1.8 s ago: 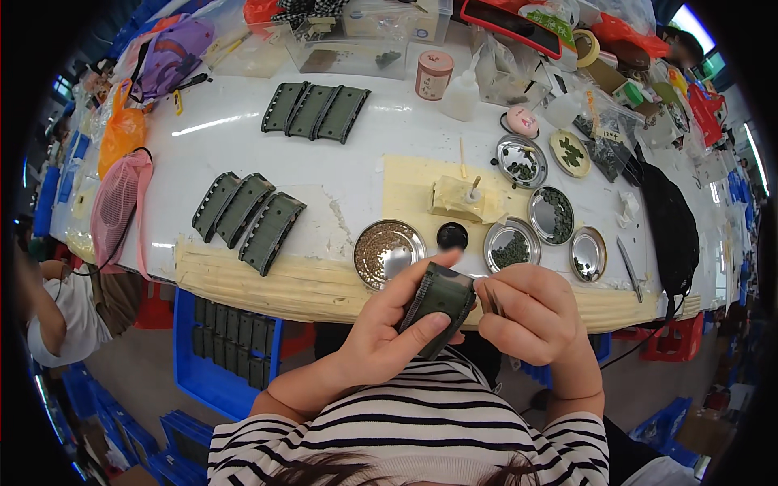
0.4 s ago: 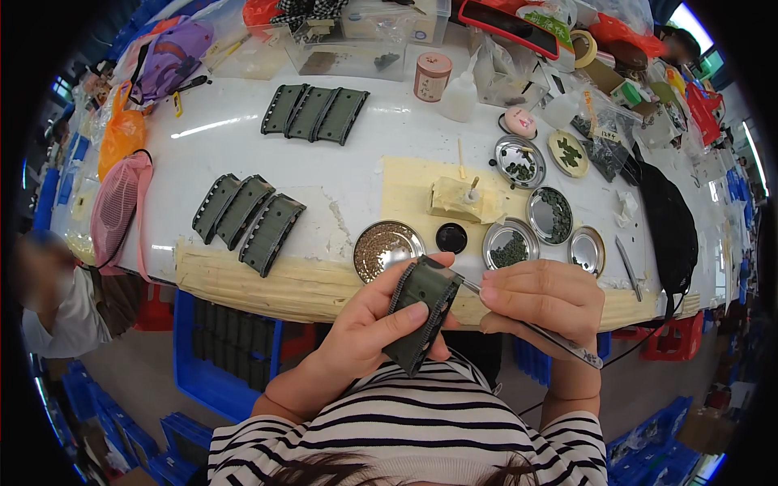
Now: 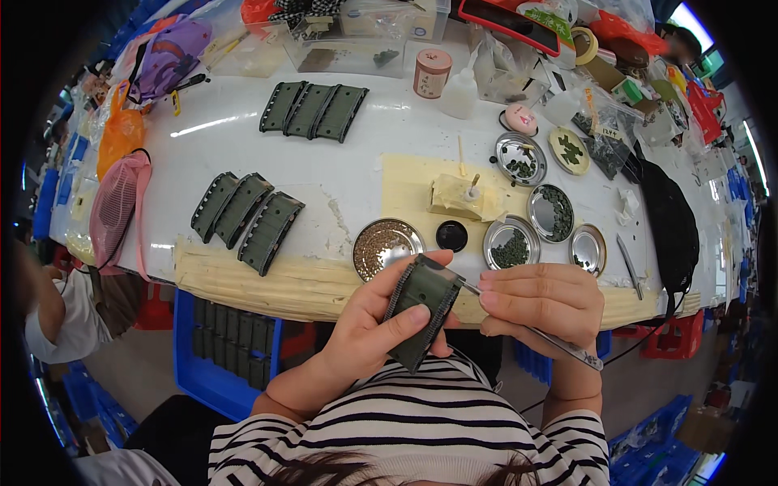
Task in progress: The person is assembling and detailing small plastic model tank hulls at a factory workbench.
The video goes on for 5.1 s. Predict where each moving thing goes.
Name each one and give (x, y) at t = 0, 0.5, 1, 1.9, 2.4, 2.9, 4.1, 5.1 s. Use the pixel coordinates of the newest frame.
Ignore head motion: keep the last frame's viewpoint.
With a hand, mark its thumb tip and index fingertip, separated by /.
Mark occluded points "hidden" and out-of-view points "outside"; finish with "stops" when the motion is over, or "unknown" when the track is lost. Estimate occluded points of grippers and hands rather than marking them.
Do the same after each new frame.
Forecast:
green model tank hull: (421, 310) (421, 309) (423, 311) (415, 296) (421, 296) (416, 293) (412, 268) (431, 281)
metal tweezers: (532, 327) (533, 323) (536, 321) (606, 302) hidden hidden (466, 354) (499, 341)
left hand: (426, 309)/(442, 255) (425, 308)/(439, 253) (428, 309)/(443, 255) (419, 308)/(425, 270) (426, 305)/(431, 271) (422, 295)/(404, 225) (430, 283)/(435, 276) (435, 294)/(392, 218)
right hand: (477, 329)/(490, 297) (479, 327)/(489, 292) (481, 329)/(490, 298) (605, 299)/(568, 267) (595, 264)/(601, 262) (593, 260)/(599, 256) (468, 298)/(449, 276) (471, 278)/(475, 262)

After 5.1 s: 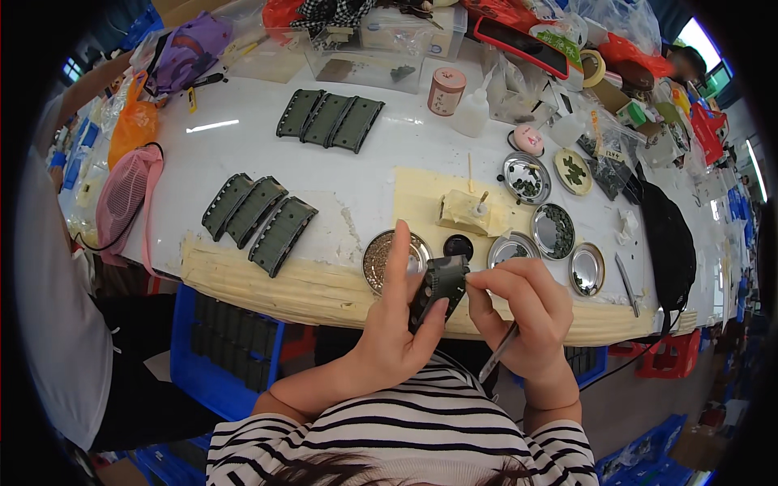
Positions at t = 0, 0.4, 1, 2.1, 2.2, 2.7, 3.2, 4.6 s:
green model tank hull: (439, 290) (446, 298) (455, 294) (458, 291) (449, 289) (431, 296) (426, 298) (423, 294)
metal tweezers: (501, 349) (489, 352) (470, 358) (518, 346) (553, 334) (578, 308) (549, 318) (522, 217)
left hand: (441, 303)/(405, 228) (440, 314)/(447, 244) (440, 312)/(450, 248) (451, 307)/(454, 241) (448, 307)/(447, 243) (432, 311)/(448, 268) (381, 254)/(453, 270) (401, 247)/(446, 254)
right hand: (476, 289)/(483, 274) (472, 303)/(474, 276) (479, 305)/(474, 280) (470, 298)/(483, 276) (489, 296)/(512, 272) (529, 257)/(535, 245) (492, 281)/(494, 256) (500, 207)/(502, 192)

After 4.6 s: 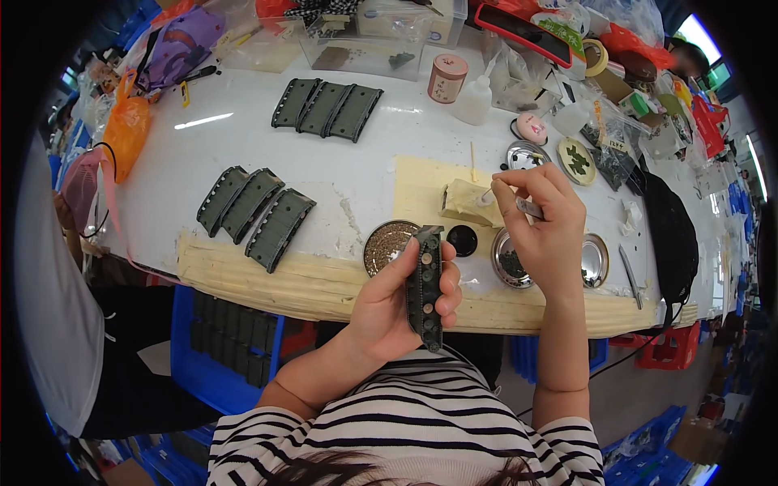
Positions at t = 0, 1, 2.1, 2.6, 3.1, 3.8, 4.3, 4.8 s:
green model tank hull: (427, 288) (435, 299) (450, 275) (436, 289) (436, 288) (457, 275) (434, 288) (433, 288)
metal tweezers: (528, 208) (573, 266) (585, 278) (565, 292) (561, 293) (520, 226) (567, 286) (565, 288)
thin glue applicator needle: (490, 190) (492, 229) (528, 209) (498, 253) (494, 252) (497, 191) (498, 250) (493, 250)
left hand: (403, 239)/(450, 247) (414, 247)/(472, 251) (441, 294)/(442, 251) (452, 300)/(445, 265) (453, 301)/(443, 266) (444, 294)/(445, 261) (451, 298)/(444, 271) (448, 298)/(442, 270)
right hand: (505, 197)/(507, 182) (510, 226)/(501, 216) (541, 210)/(543, 204) (509, 251)/(504, 242) (504, 250)/(501, 243) (507, 192)/(513, 183) (513, 246)/(506, 235) (510, 246)/(499, 239)

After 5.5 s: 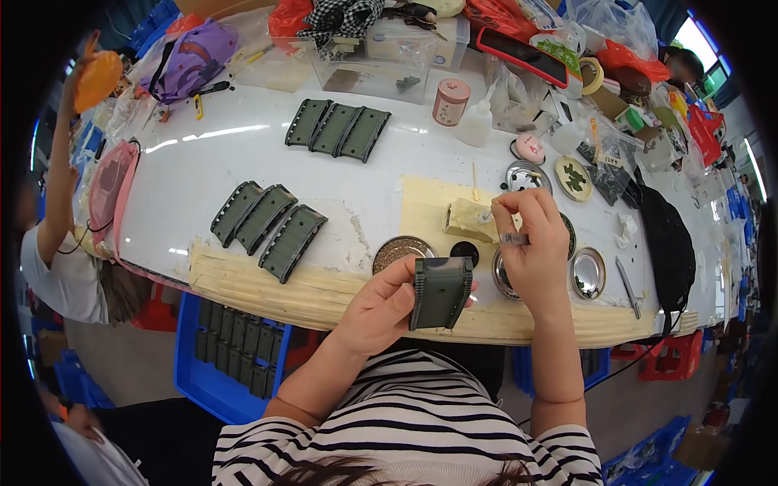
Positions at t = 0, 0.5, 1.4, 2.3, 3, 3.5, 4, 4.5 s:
green model tank hull: (440, 292) (436, 300) (444, 314) (357, 277) (301, 227) stops
green model tank hull: (308, 123) (308, 123) (308, 123) (308, 123) (308, 123) (307, 122) (402, 285) (513, 333)
metal tweezers: (514, 239) (554, 286) (517, 352) (572, 329) (562, 328) (567, 344) (530, 306) (585, 339)
green model tank hull: (292, 243) (292, 243) (292, 243) (292, 243) (269, 206) stops
green model tank hull: (265, 219) (265, 219) (265, 219) (265, 219) (249, 193) stops
green model tank hull: (236, 213) (236, 213) (236, 213) (236, 213) (224, 191) stops
left hand: (405, 285)/(447, 265) (401, 274)/(453, 272) (412, 283)/(462, 293) (388, 306)/(356, 243) (304, 240)/(286, 212) (300, 111)/(290, 119) (374, 267)/(371, 258) outside/(326, 455)
right hand: (499, 211)/(504, 205) (502, 254)/(512, 226) (455, 328)/(463, 282) (600, 356)/(546, 291) (585, 361)/(527, 295) (589, 376)/(534, 311) (469, 336)/(503, 305) (499, 383)/(570, 338)

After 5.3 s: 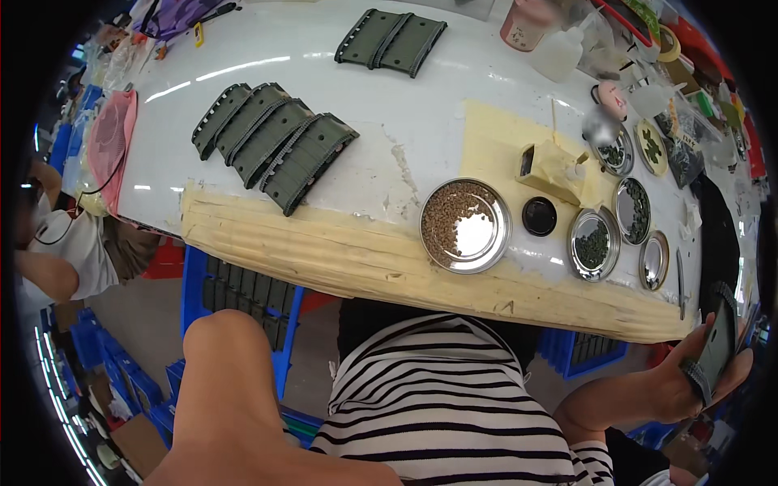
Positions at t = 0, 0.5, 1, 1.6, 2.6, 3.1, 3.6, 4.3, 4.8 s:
green model tank hull: (715, 345) (720, 347) (705, 342) (677, 318) (621, 296) (658, 291) (667, 286) (680, 276) (591, 313)
metal tweezers: (724, 346) (744, 334) (739, 343) (715, 355) (670, 329) (701, 345) (702, 329) (713, 327) (623, 336)
right hand: (694, 424)/(733, 352) (687, 436)/(728, 357) (680, 438)/(714, 380) (653, 390)/(712, 350) (591, 347)/(663, 322) (633, 368)/(694, 327) (638, 344)/(691, 320) (670, 341)/(704, 311) (542, 351)/(609, 337)

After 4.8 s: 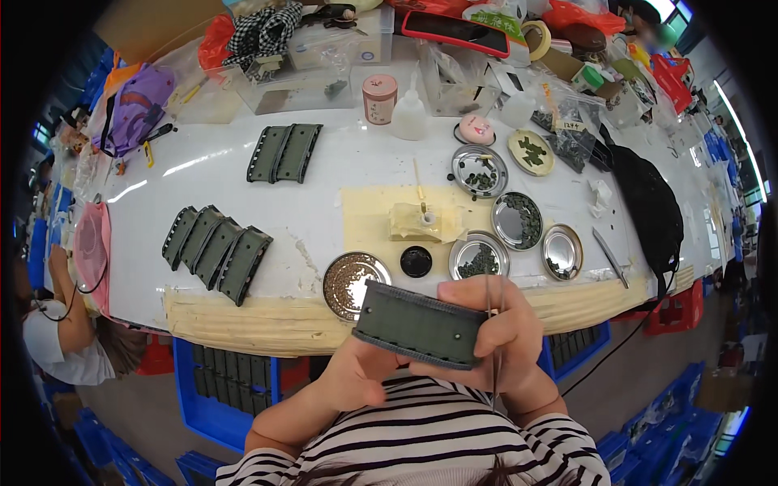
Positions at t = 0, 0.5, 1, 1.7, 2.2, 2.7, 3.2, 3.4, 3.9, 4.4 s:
green model tank hull: (421, 326) (356, 325) (376, 312) (409, 320) (412, 316) (408, 310) (406, 309) (405, 309) (342, 304) (330, 299)
metal tweezers: (496, 334) (527, 306) (522, 265) (528, 275) (506, 308) (495, 322) (497, 319) (500, 308) (483, 272) (479, 271)
left hand: (398, 387)/(424, 304) (357, 333)/(375, 292) (382, 316)/(367, 259) (398, 309)/(418, 319) (396, 296)/(425, 311) (394, 293)/(426, 297) (396, 294)/(428, 301) (395, 296)/(415, 279) (340, 310)/(344, 255) (325, 294)/(325, 261)
right hand: (420, 362)/(480, 338) (495, 344)/(500, 297) (484, 265)/(489, 259) (490, 277)/(474, 278) (462, 310)/(447, 299) (446, 323)/(437, 302) (448, 317)/(437, 302) (465, 301)/(447, 296) (443, 263)/(438, 259) (438, 263)/(436, 257)

